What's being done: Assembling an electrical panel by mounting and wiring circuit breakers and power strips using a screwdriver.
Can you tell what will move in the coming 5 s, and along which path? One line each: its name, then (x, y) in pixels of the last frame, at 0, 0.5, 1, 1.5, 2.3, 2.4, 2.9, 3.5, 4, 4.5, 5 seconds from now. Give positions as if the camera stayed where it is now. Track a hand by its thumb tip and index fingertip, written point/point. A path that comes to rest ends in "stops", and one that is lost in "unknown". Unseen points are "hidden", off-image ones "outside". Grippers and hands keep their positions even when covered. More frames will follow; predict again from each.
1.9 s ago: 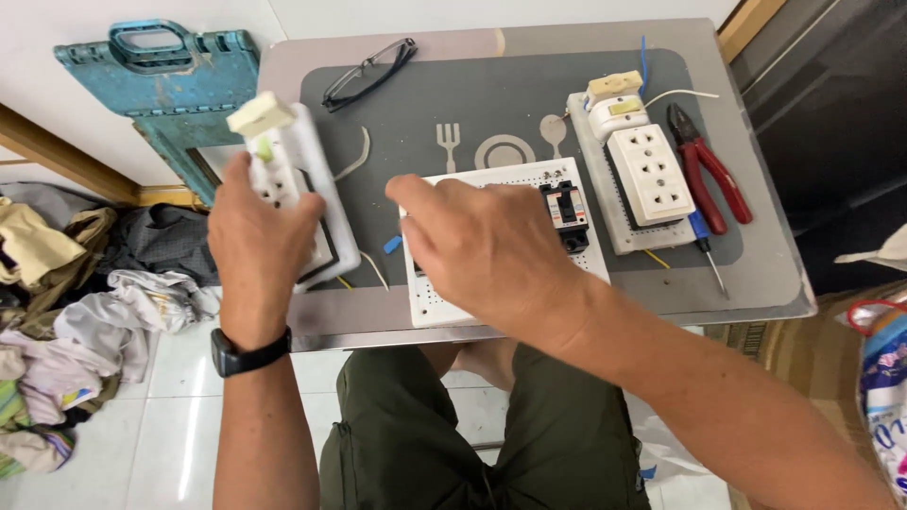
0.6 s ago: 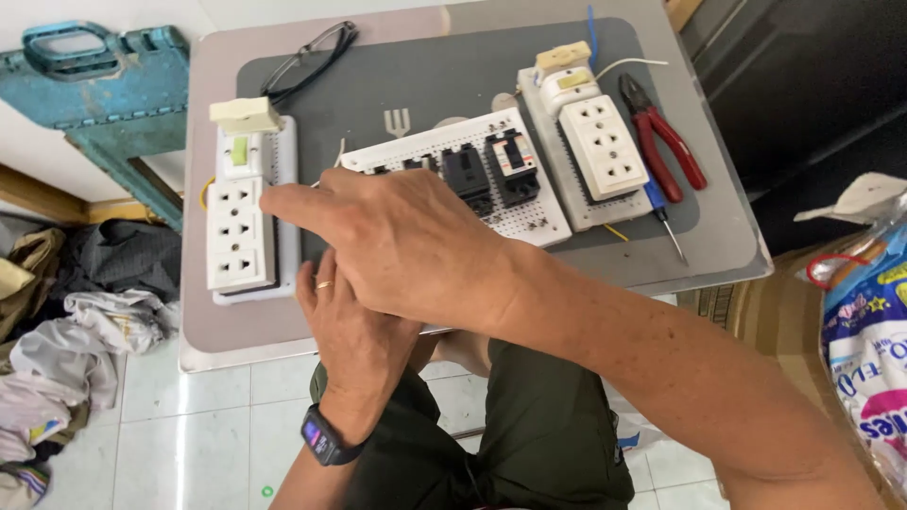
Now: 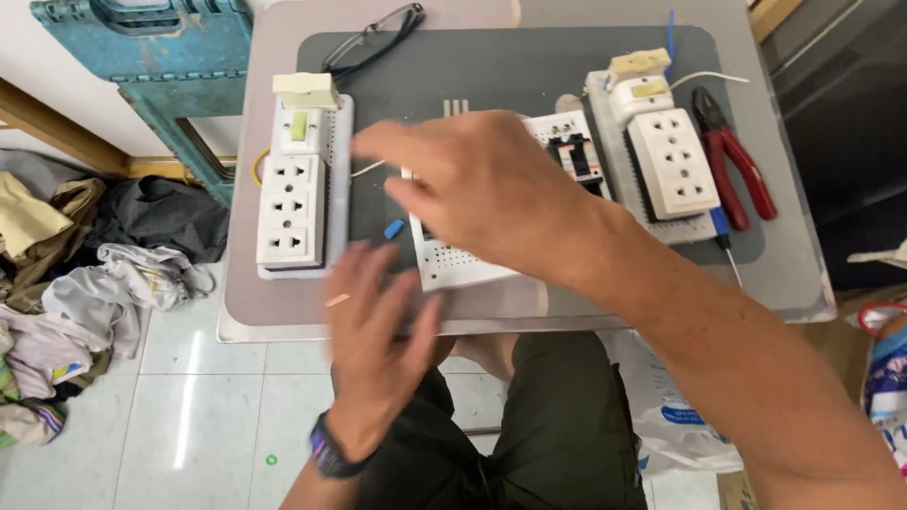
white power strip board with green switch and cream fuse holder: (300, 181) (342, 182) stops
left hand: (429, 287)/(408, 270) (392, 249)/(330, 209) (440, 292)/(423, 275) (460, 285)/(451, 270) (453, 290)/(446, 272) stops
right hand: (409, 176)/(372, 161) (413, 173)/(364, 128) (414, 175)/(367, 157) (414, 149)/(408, 156) (409, 159)/(356, 139) (397, 165)/(347, 137) (407, 160)/(353, 148) (410, 168)/(360, 167) (387, 172)/(379, 156) (414, 154)/(388, 165) (394, 162)/(367, 174)

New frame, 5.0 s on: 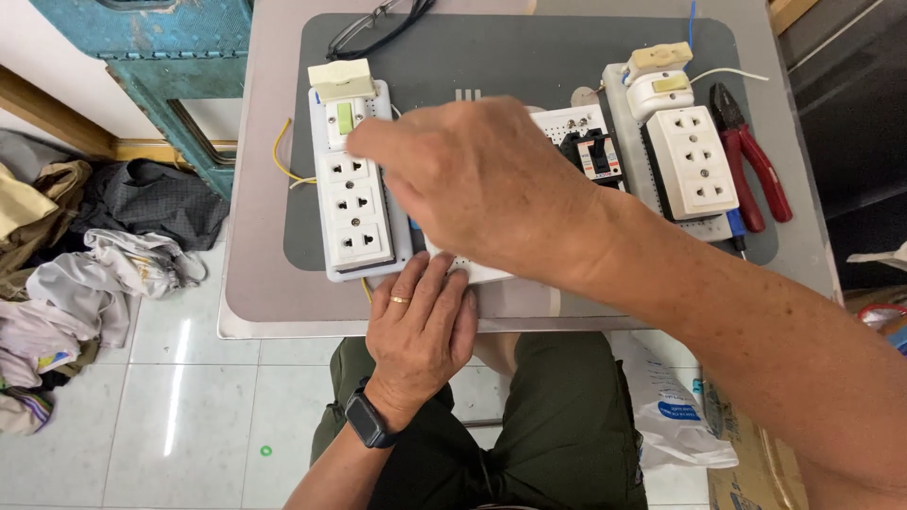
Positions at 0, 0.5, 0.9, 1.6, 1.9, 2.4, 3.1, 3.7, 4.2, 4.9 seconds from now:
right hand: (417, 157)/(390, 169) (420, 158)/(373, 156) (427, 160)/(370, 150) (426, 167)/(382, 158) (428, 168)/(380, 144) (421, 197)/(349, 146) (409, 174)/(381, 143) (442, 167)/(390, 135) (412, 164)/(357, 144) (417, 152)/(377, 147)

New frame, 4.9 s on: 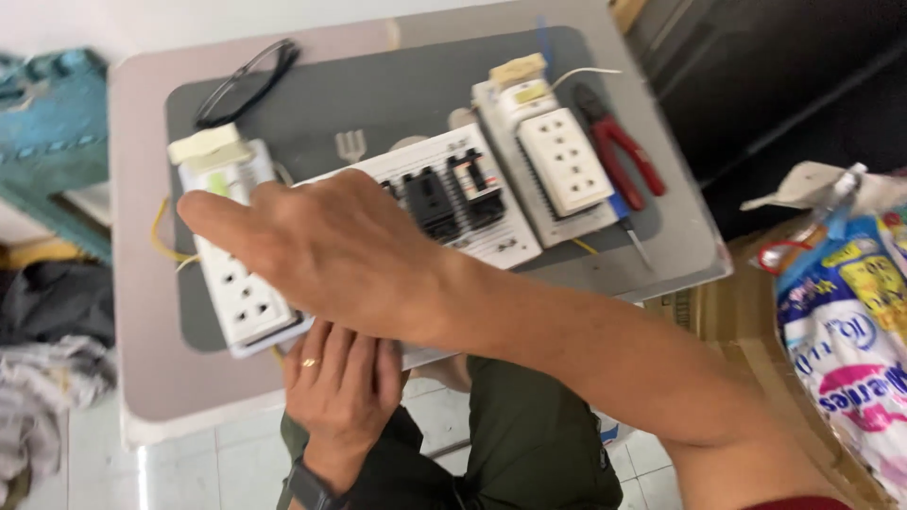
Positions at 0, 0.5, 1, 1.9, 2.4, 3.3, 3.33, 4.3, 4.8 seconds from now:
left hand: (380, 338)/(373, 324) (386, 334)/(378, 314) (371, 355)/(364, 365) (364, 331)/(360, 315) (368, 330)/(364, 314) (370, 330)/(366, 315) stops
right hand: (268, 221)/(211, 231) (261, 201)/(261, 217) (228, 273)/(249, 283) (308, 224)/(309, 248) (278, 229)/(310, 229) (305, 216)/(277, 260) (309, 212)/(297, 255) (304, 211)/(299, 249) (282, 209)/(285, 233)

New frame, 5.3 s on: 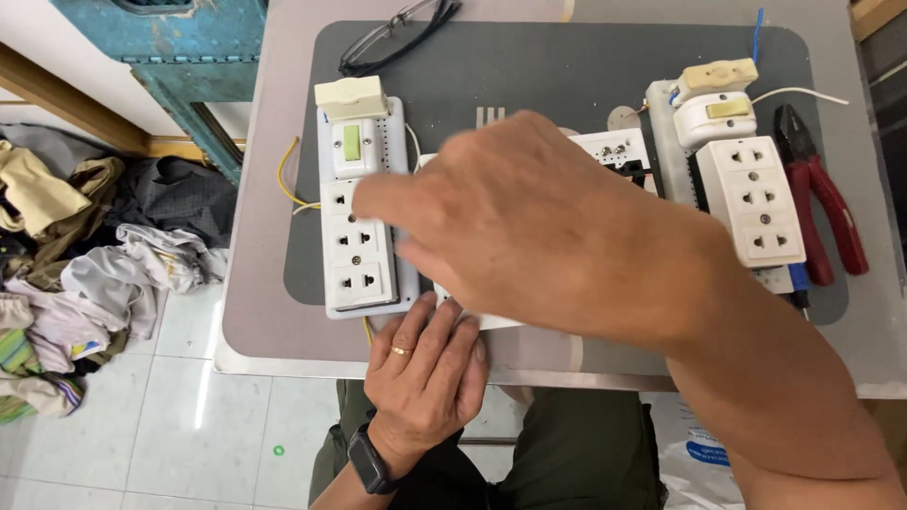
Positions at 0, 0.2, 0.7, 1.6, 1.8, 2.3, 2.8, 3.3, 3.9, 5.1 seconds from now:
left hand: (474, 343)/(473, 320) (474, 344)/(473, 323) (479, 340)/(483, 326) (479, 347)/(473, 338) (471, 353)/(464, 353) (483, 348)/(477, 328) (471, 340)/(468, 322) stops
right hand: (438, 219)/(430, 232) (459, 216)/(398, 235) (441, 208)/(427, 236) (422, 230)/(439, 255) (436, 236)/(443, 257) (423, 251)/(433, 270) (435, 234)/(400, 226) (433, 245)/(401, 251) (444, 243)/(374, 243) (433, 230)/(436, 257)

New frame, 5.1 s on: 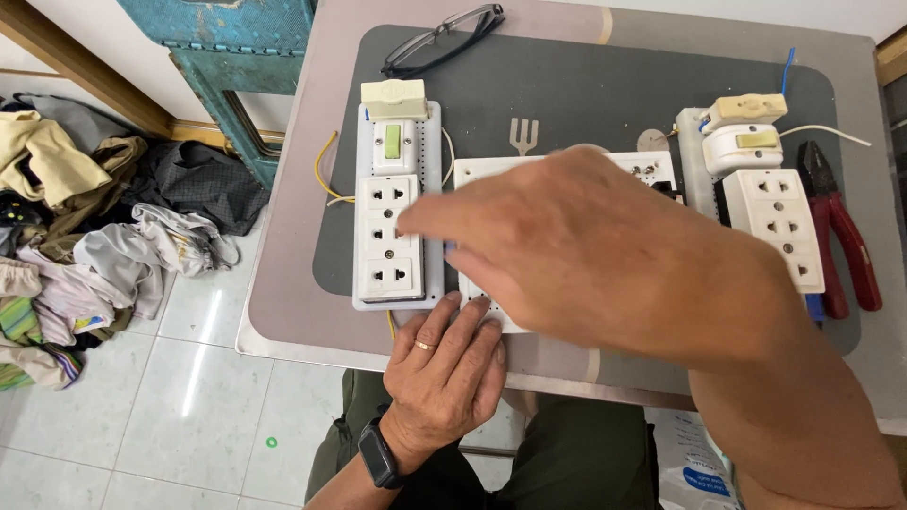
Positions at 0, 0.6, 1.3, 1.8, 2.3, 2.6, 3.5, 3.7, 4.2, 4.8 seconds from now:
right hand: (479, 229)/(481, 255) (475, 236)/(430, 232) (488, 232)/(462, 235) (476, 240)/(415, 208) (437, 214)/(443, 197) (440, 230)/(403, 195) (456, 252)/(379, 220) (451, 229)/(391, 210) (476, 241)/(401, 214) (465, 246)/(387, 194)

